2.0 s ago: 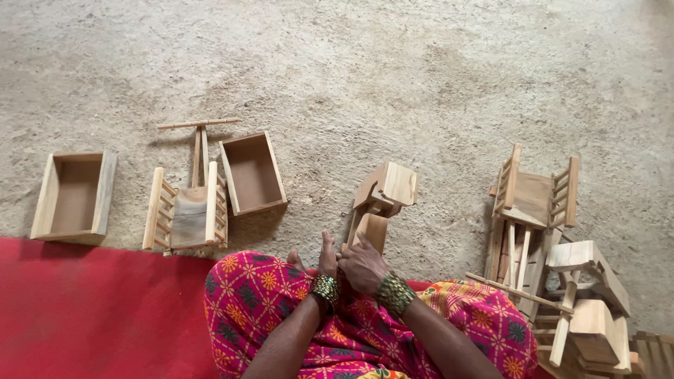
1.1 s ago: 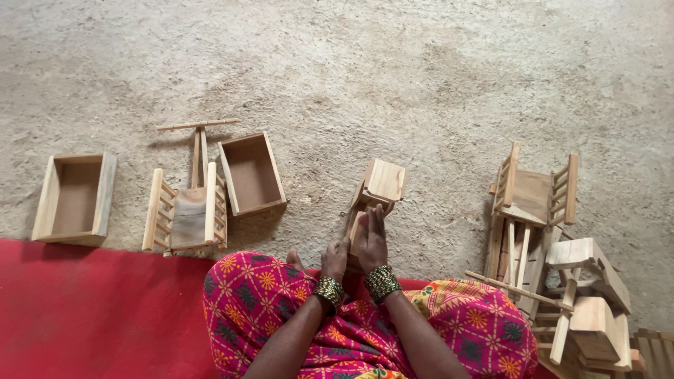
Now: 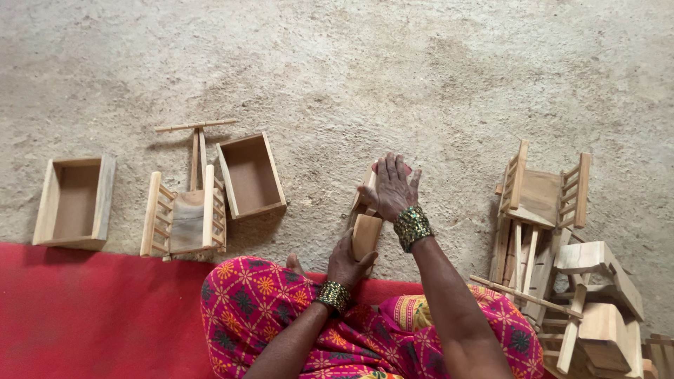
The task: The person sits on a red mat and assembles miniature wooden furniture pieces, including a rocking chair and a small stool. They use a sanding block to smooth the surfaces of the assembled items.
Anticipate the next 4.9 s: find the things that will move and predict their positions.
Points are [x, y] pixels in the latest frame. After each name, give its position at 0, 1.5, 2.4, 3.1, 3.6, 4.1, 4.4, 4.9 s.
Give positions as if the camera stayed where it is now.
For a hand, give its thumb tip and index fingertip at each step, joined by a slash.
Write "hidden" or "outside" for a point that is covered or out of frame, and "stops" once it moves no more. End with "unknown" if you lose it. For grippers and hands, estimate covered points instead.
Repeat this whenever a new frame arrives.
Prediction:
wooden toy tractor body: [373, 211] [380, 217] [363, 215] [362, 213] [381, 219] [384, 224] [382, 223] [385, 234]
small reddish sandpaper piece: [391, 169] [439, 181] [389, 189] [409, 199] [424, 207] [389, 204] [401, 206] [418, 208]
left hand: [378, 254]/[349, 227] [378, 253]/[356, 225] [367, 248]/[347, 226] [370, 246]/[349, 227] [369, 254]/[359, 232] [369, 259]/[356, 237] [365, 261]/[354, 234] [388, 275]/[369, 242]
right hand: [358, 186]/[382, 158] [445, 174]/[449, 165] [394, 199]/[396, 177] [381, 195]/[393, 170] [425, 215]/[435, 196] [383, 212]/[381, 197] [392, 191]/[392, 181] [412, 192]/[417, 200]

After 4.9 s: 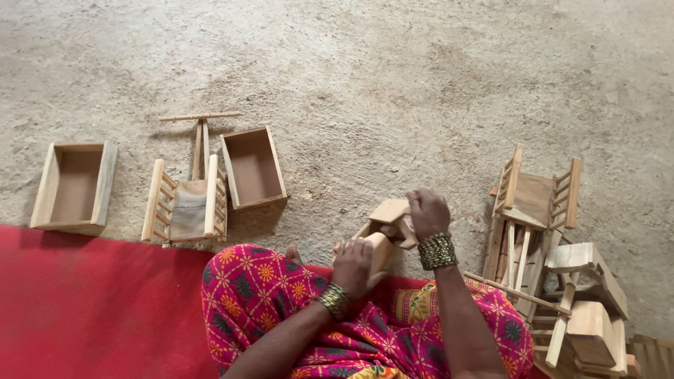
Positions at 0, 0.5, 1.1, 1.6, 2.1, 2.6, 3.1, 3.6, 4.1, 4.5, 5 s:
wooden toy tractor body: [381, 233] [387, 241] [384, 232] [372, 222] stops
small reddish sandpaper piece: [414, 208] [431, 211] [428, 199] [411, 190] [355, 199] [391, 200] [375, 200] [371, 198] [375, 194] [373, 197] [368, 196]
left hand: [383, 273]/[365, 240] [369, 244]/[358, 253] [357, 235]/[352, 245] [351, 235]/[342, 238] stops
right hand: [408, 193]/[413, 201] [430, 203]/[433, 205] [429, 195]/[428, 194] [415, 194]/[414, 176] [353, 203]/[347, 193] [382, 198]/[383, 193] [357, 221]/[372, 193] [354, 224]/[371, 190] [352, 208]/[371, 187] [349, 218]/[361, 187] [343, 216]/[357, 185]

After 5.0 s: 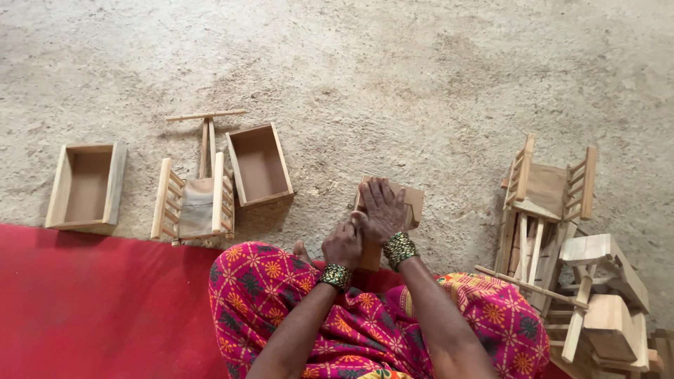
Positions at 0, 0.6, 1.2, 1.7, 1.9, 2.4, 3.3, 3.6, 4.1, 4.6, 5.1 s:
small reddish sandpaper piece: [375, 192] [369, 191] [412, 200] [389, 191] [383, 190] [375, 191] [379, 193] [379, 191] [386, 194] stops
left hand: [361, 228]/[352, 231] [358, 227]/[350, 229] [360, 227]/[350, 230] [361, 227]/[351, 227] [361, 227]/[352, 227] [361, 229]/[352, 232] [359, 228]/[351, 226] [361, 231]/[352, 227] [360, 224]/[356, 193] [372, 210]/[378, 186] [381, 214]/[379, 192]
right hand: [351, 212]/[365, 181] [348, 211]/[364, 179] [383, 212]/[413, 188] [358, 213]/[375, 180] [354, 211]/[372, 177] [370, 193]/[379, 172] [360, 214]/[373, 183] [356, 211]/[368, 179] [373, 210]/[382, 182] [381, 209]/[383, 186] [392, 201]/[388, 192]

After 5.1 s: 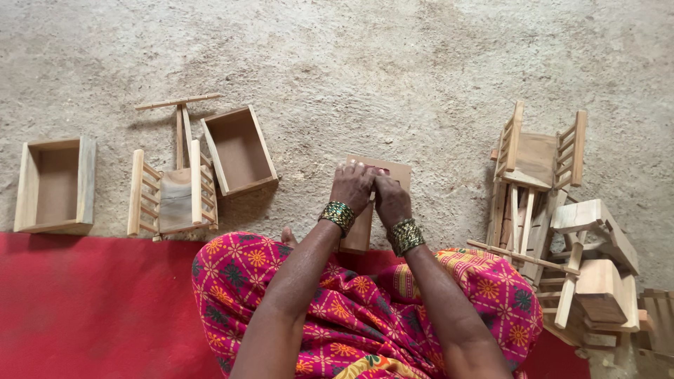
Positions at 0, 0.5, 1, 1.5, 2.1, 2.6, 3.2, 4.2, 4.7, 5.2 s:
wooden toy tractor body: [369, 198] [367, 199] [366, 196] [371, 200] [339, 175] [338, 186] [360, 180] [374, 171] [365, 174] [363, 175]
small reddish sandpaper piece: [377, 176] [369, 177] [387, 167] [402, 180] [418, 170] [377, 173] [371, 168] [370, 165] [388, 164] [395, 161]
left hand: [372, 195]/[369, 172] [360, 186]/[360, 178] [355, 207]/[336, 197] [364, 213]/[356, 222] [327, 204]/[316, 165] [323, 215]/[316, 177] [351, 197]/[349, 169] [338, 160]/[338, 173] [325, 165]/[328, 177] [323, 169]/[326, 182]
right hand: [381, 181]/[377, 172] [372, 184]/[366, 179] [379, 175]/[377, 172] [409, 186]/[405, 182] [429, 174]/[427, 166] [385, 180]/[377, 169] [369, 178]/[371, 169] [381, 177]/[376, 170] [389, 171]/[384, 162] [389, 174]/[387, 168]

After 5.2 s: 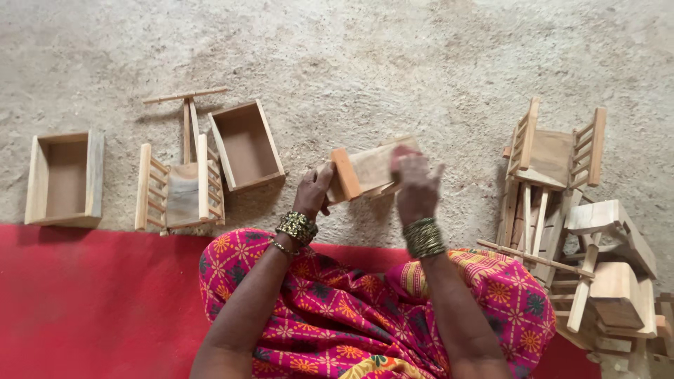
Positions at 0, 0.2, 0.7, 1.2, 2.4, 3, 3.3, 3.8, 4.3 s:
small reddish sandpaper piece: [403, 157] [366, 172] [406, 154] [360, 177] [395, 150] [437, 154] [435, 161] [437, 147] [385, 166]
right hand: [398, 171]/[395, 165] [365, 192]/[369, 177] [394, 168]/[392, 162] [371, 199]/[358, 182] [390, 156]/[390, 153] [448, 167]/[445, 156] [445, 167]/[442, 157] [439, 146]/[444, 147] [380, 171]/[375, 163]

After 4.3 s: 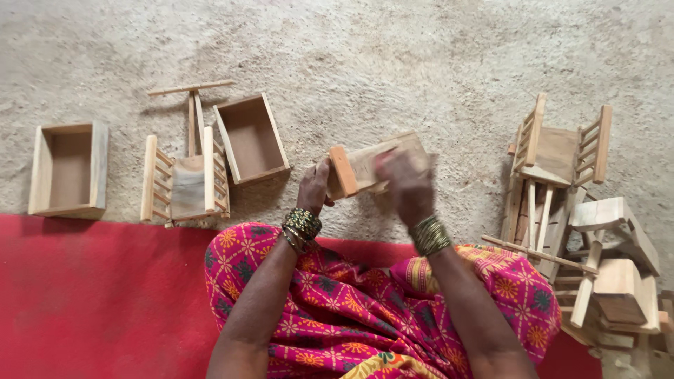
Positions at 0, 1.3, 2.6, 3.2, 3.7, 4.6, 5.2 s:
wooden toy tractor body: [375, 166] [374, 162] [420, 157] [390, 158] [391, 173] [380, 174] [381, 174]
small reddish sandpaper piece: [389, 162] [361, 164] [427, 156] [429, 152] [430, 142] [386, 158] [387, 166]
left hand: [323, 161]/[329, 164] [317, 161]/[330, 161] [413, 136]/[403, 129] [414, 148]/[398, 141] [407, 181]/[400, 139] [401, 168]/[394, 145] [399, 172]/[388, 149]
right hand: [383, 167]/[378, 159] [368, 180]/[357, 164] [434, 167]/[432, 148] [429, 171]/[433, 141] [431, 148]/[423, 132] [391, 166]/[384, 149] [392, 183]/[389, 163]

